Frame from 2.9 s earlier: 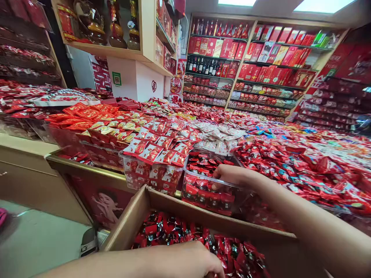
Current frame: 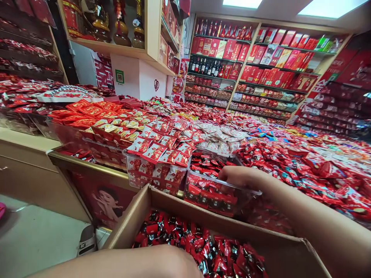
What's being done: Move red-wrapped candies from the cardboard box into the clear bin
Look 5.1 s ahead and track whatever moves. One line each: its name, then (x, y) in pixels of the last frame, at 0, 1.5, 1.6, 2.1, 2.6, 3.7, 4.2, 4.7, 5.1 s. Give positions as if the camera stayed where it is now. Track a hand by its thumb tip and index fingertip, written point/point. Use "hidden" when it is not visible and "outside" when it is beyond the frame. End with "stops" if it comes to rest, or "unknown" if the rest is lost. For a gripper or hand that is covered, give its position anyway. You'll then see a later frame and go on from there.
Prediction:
red and black wrapped candy: hidden hidden (219, 241) (232, 242) (258, 176) hidden hidden hidden hidden
left hand: outside (204, 273)/(204, 254) (224, 268)/(221, 242) (230, 229)/(232, 231) outside/(235, 276) (224, 176)/(224, 177) (226, 176)/(218, 178) unknown

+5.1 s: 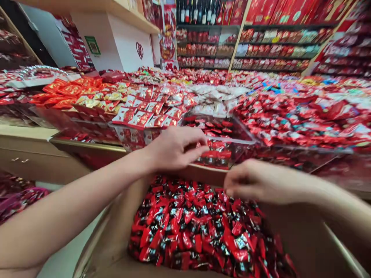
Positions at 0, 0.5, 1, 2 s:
left hand: (207, 148)/(206, 148) (198, 182)/(198, 182) (195, 185)/(201, 186) (199, 194)/(205, 192)
right hand: (228, 184)/(227, 190) (191, 231)/(195, 226) (189, 225)/(193, 224) (186, 214)/(185, 218)

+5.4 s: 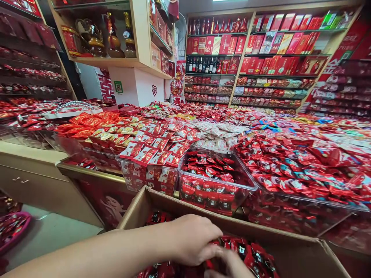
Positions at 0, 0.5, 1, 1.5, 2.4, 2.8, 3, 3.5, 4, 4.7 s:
red and black wrapped candy: hidden (228, 234) (237, 220) (224, 161) hidden hidden hidden hidden hidden hidden
red and black wrapped candy: hidden hidden hidden hidden (228, 211) (203, 158) (195, 164) (192, 168) hidden hidden
left hand: (220, 255)/(223, 242) (228, 244)/(238, 220) (240, 236)/(235, 220) (236, 276)/(243, 249) (228, 212)/(229, 224) (234, 261)/(239, 258) (221, 277)/outside outside/(211, 270) outside/(210, 274) (204, 179)/(205, 161)
right hand: (203, 267)/(204, 261) (239, 229)/(242, 242) (250, 224)/(240, 211) (230, 160)/(231, 159) (233, 217)/(225, 201) (207, 159)/(211, 157) (195, 162)/(197, 164) (193, 167)/(195, 171) (209, 178)/(208, 177) (205, 154)/(207, 155)

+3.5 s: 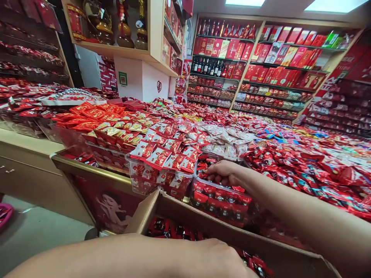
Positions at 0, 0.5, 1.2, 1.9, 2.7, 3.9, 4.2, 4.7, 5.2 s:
red and black wrapped candy: hidden hidden (228, 164) (214, 167) (212, 164) hidden hidden hidden hidden
left hand: outside outside (236, 191)/(238, 172) (215, 171)/(217, 163) (210, 170)/(214, 163) (257, 273)/(278, 272) (269, 255)/(266, 221) (260, 234)/(262, 212) (260, 235)/(258, 217)
right hand: (205, 173)/(208, 177) (222, 185)/(221, 184) (233, 163)/(232, 164) (220, 175)/(218, 178) (211, 170)/(213, 170) unknown

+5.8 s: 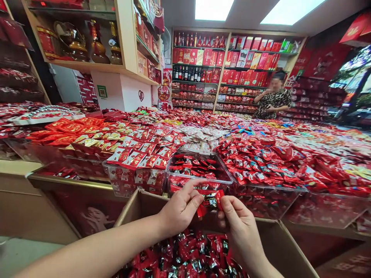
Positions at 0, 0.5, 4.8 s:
red and black wrapped candy: (210, 203) (209, 203) (209, 213)
left hand: (204, 197)/(207, 182) (208, 202)/(209, 186) (212, 220)/(204, 231)

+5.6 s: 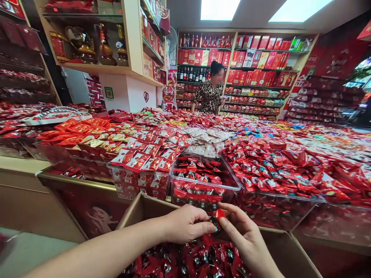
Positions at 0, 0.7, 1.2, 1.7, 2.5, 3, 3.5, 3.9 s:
red and black wrapped candy: (215, 221) (217, 165) hidden hidden hidden hidden hidden hidden
left hand: (215, 228)/(205, 236) (214, 223)/(209, 242) (211, 245)/(201, 250) (210, 249)/(206, 251) (208, 252)/(203, 251) (206, 254)/(202, 251) (205, 256)/(201, 252) (187, 268)/(186, 255)
right hand: (222, 220)/(217, 210) (221, 168)/(222, 169) (216, 176)/(215, 181) (215, 174)/(214, 175) (199, 181)/(201, 178) (200, 181)/(197, 177) (206, 181)/(207, 178) (195, 205)/(197, 209)

